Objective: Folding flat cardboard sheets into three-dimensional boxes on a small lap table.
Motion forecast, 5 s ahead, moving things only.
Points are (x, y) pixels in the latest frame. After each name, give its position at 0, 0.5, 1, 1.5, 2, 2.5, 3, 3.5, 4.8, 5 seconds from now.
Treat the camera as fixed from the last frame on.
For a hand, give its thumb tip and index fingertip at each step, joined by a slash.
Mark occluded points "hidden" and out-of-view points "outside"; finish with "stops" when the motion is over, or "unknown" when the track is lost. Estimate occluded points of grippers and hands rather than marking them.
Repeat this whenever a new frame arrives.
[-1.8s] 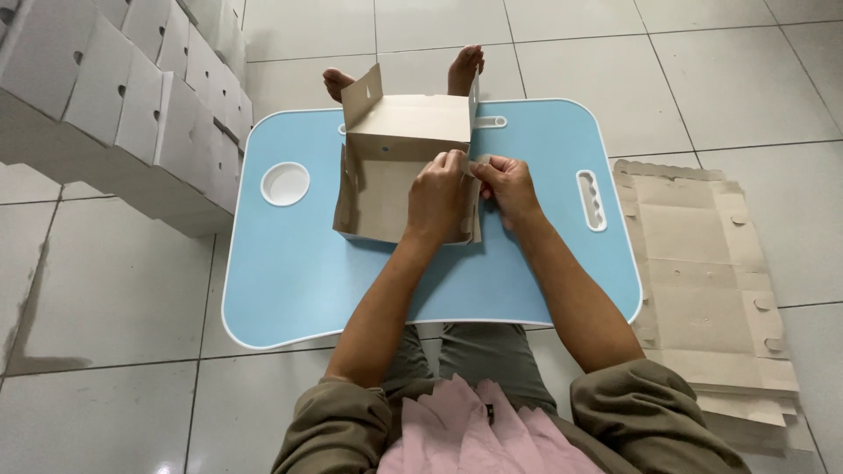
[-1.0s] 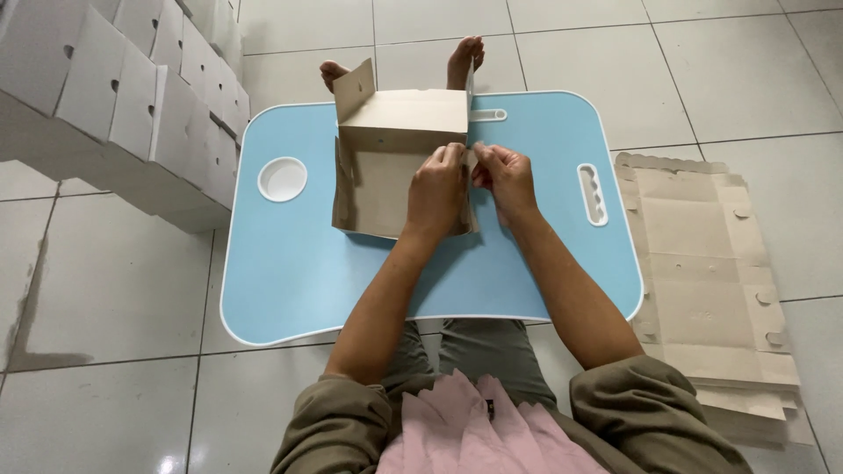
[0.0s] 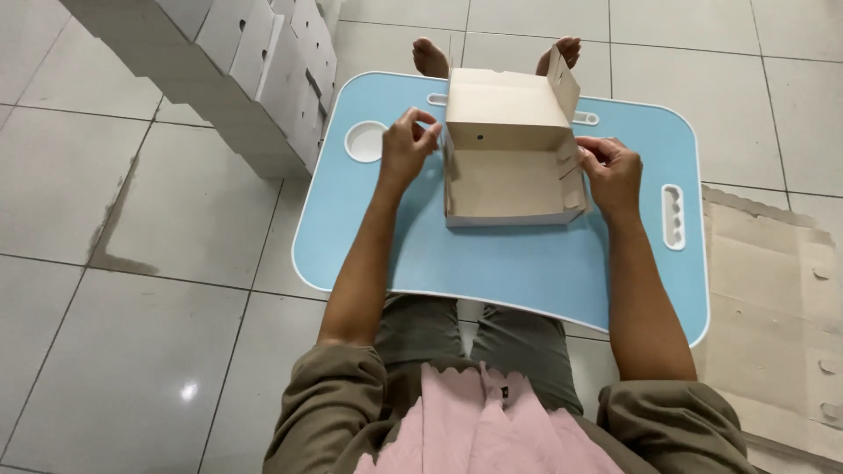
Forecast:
left hand: (438, 125)/(433, 123) (450, 140)/(449, 134) (444, 141)/(444, 135) (443, 137)/(443, 131) (444, 137)/(444, 132) (448, 135)/(439, 129) (440, 126)/(430, 122) (434, 98)/(432, 107) (473, 122)/(471, 117) (442, 108)/(431, 86)
right hand: (578, 153)/(577, 140) (477, 144)/(475, 137) (475, 153)/(470, 146) (475, 152)/(468, 139) (473, 152)/(465, 138) (458, 167)/(457, 150) (473, 167)/(463, 138) (562, 146)/(560, 121) (566, 162)/(624, 100) (553, 163)/(643, 94)

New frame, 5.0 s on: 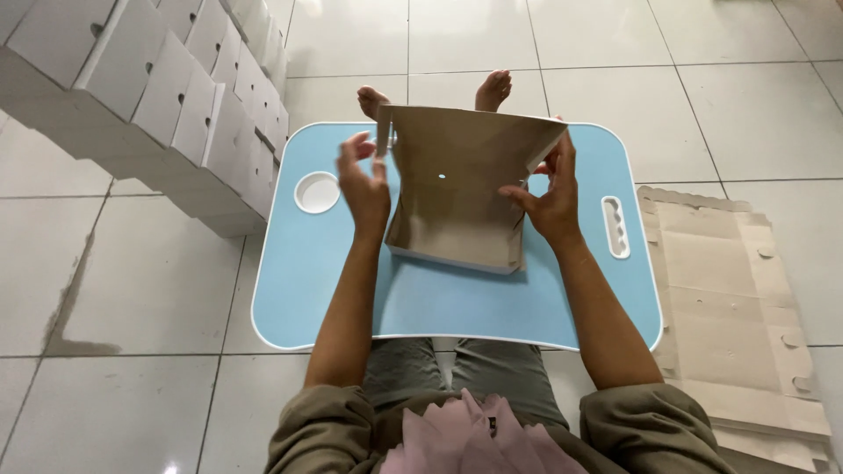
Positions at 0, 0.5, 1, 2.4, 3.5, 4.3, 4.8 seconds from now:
white and brown cardboard box: (464, 187) (441, 196) (433, 183) (431, 173) (468, 176) (495, 171) (488, 163)
left hand: (384, 156)/(370, 138) (520, 184)/(505, 167) (495, 174)/(497, 175) (492, 178)/(488, 177) (459, 179)/(454, 156) (468, 183)/(425, 136) (429, 178)/(433, 174)
right hand: (494, 193)/(560, 122) (495, 182)/(520, 136) (507, 177)/(521, 159) (501, 178)/(501, 175) (536, 158)/(539, 157) (442, 216)/(458, 184) (468, 134)/(477, 151)

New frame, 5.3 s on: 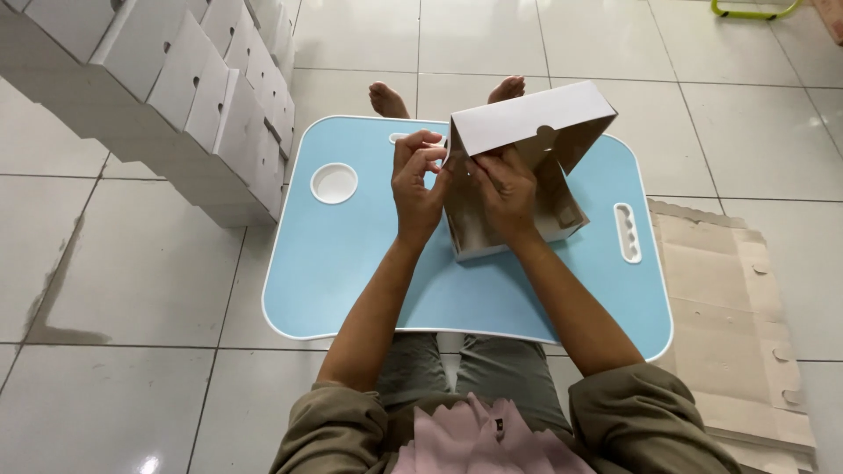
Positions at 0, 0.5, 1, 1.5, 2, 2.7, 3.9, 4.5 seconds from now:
white and brown cardboard box: (524, 165) (529, 160) (540, 166) (531, 167) (506, 173) (498, 188) (508, 186) (504, 183)
left hand: (454, 159)/(453, 154) (463, 158)/(463, 153) (476, 168)/(466, 157) (497, 190)/(451, 141) (438, 162)/(435, 129) (434, 162)/(443, 138) (515, 196)/(551, 184) (527, 230)/(544, 192)
right hand: (474, 161)/(469, 160) (479, 166)/(473, 160) (486, 173)/(491, 175) (488, 178)/(484, 160) (563, 183)/(582, 139) (549, 173)/(551, 144) (556, 247)/(566, 216) (592, 243)/(582, 229)

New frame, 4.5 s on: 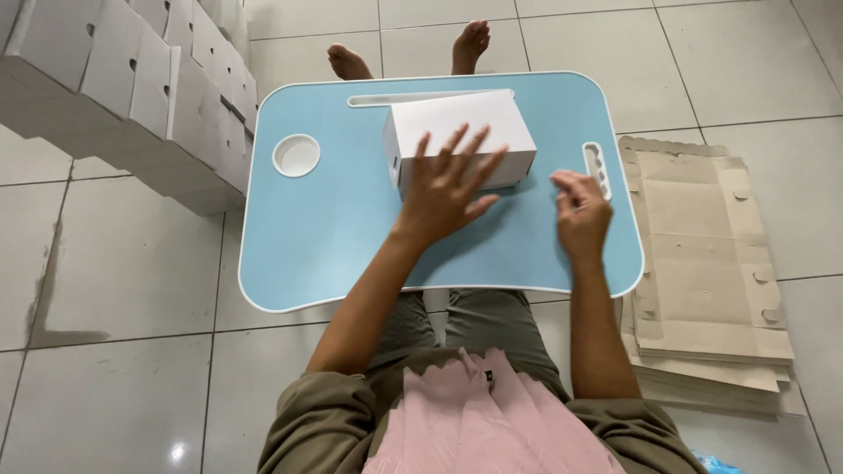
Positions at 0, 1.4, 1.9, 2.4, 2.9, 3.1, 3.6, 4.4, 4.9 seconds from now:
white and brown cardboard box: (461, 140) (445, 155) (452, 154) (279, 196) (94, 285) (146, 287) (186, 247) (228, 205) (228, 205)
left hand: (492, 186)/(501, 144) (393, 172)/(370, 140) (422, 160)/(395, 139) (294, 209)/(250, 194) (113, 325)/(81, 338) (157, 315)/(135, 335) (203, 273)/(191, 298) (287, 213)/(267, 179) (417, 187)/(409, 151)
right hand: (563, 192)/(551, 178) (464, 150)/(479, 107) (507, 144)/(516, 115) (359, 164)/(351, 135) (172, 222)/(151, 205) (198, 201)/(181, 186) (219, 218)/(206, 205) (310, 181)/(301, 171) (489, 149)/(486, 133)

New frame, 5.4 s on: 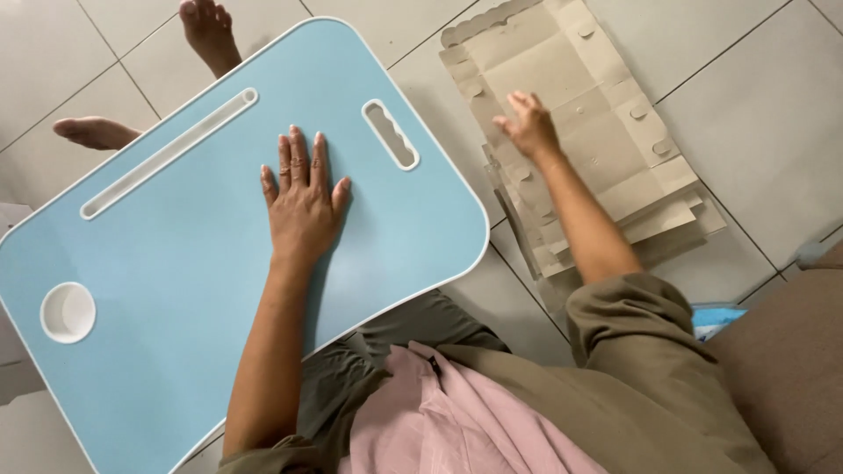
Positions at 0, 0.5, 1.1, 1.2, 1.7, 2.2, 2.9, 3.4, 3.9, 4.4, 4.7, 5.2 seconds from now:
flat die-cut cardboard sheet: (566, 121) (566, 121) (566, 121) (566, 121) (566, 121) (568, 108) (562, 110) (585, 99) (425, 208) (144, 334) (114, 369) (189, 294)
left hand: (347, 180)/(317, 138) (349, 182)/(318, 139) (346, 181)/(315, 138) (346, 181)/(315, 138) (346, 180)/(315, 137) (345, 178)/(314, 135) (342, 174)/(311, 131) (338, 175)/(308, 132) (333, 168)/(317, 132) (159, 279)/(104, 253) (297, 381)/(236, 334) (279, 374)/(267, 359)
right hand: (496, 114)/(508, 94) (463, 110)/(483, 80) (473, 99)/(485, 74) (477, 95)/(481, 69) (488, 88)/(461, 59) (489, 74)/(492, 59) (463, 75)/(472, 49) (635, 17)/outside (532, 26)/(527, 53) (115, 169)/(61, 141) (301, 327)/(235, 281) (409, 288)/(397, 279)

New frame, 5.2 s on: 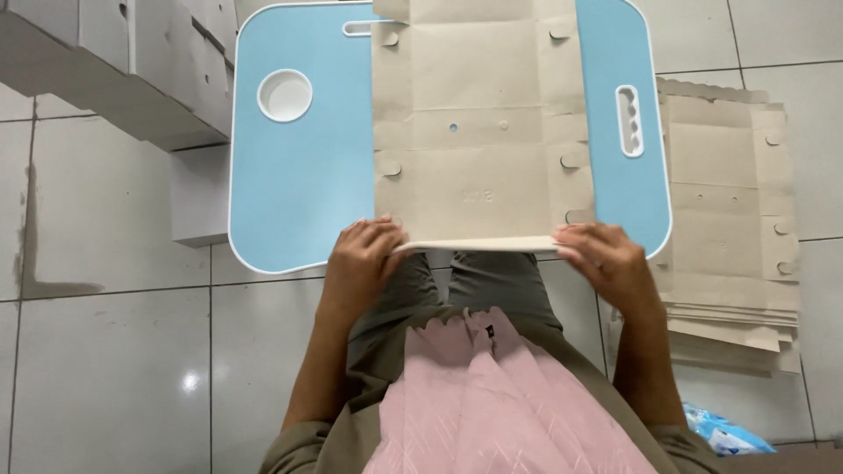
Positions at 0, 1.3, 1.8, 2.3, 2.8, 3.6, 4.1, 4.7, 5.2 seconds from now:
flat die-cut cardboard sheet: (479, 132) (485, 122) (492, 162) (496, 128) (490, 128) (482, 124) (485, 129) (494, 144) (488, 143)
left hand: (411, 250)/(405, 234) (437, 250)/(448, 203) (404, 264)/(410, 246) (396, 142)/(378, 99) (487, 174)/(487, 136) (469, 149)/(457, 108) (420, 110)/(410, 91) (460, 119)/(457, 86) (463, 117)/(456, 78)
right hand: (558, 252)/(554, 239) (488, 265)/(512, 206) (590, 258)/(586, 244) (575, 114)/(610, 75) (505, 128)/(491, 112) (495, 48)/(504, 27) (503, 44)/(507, 43) (469, 117)/(467, 105) (515, 106)/(533, 73)

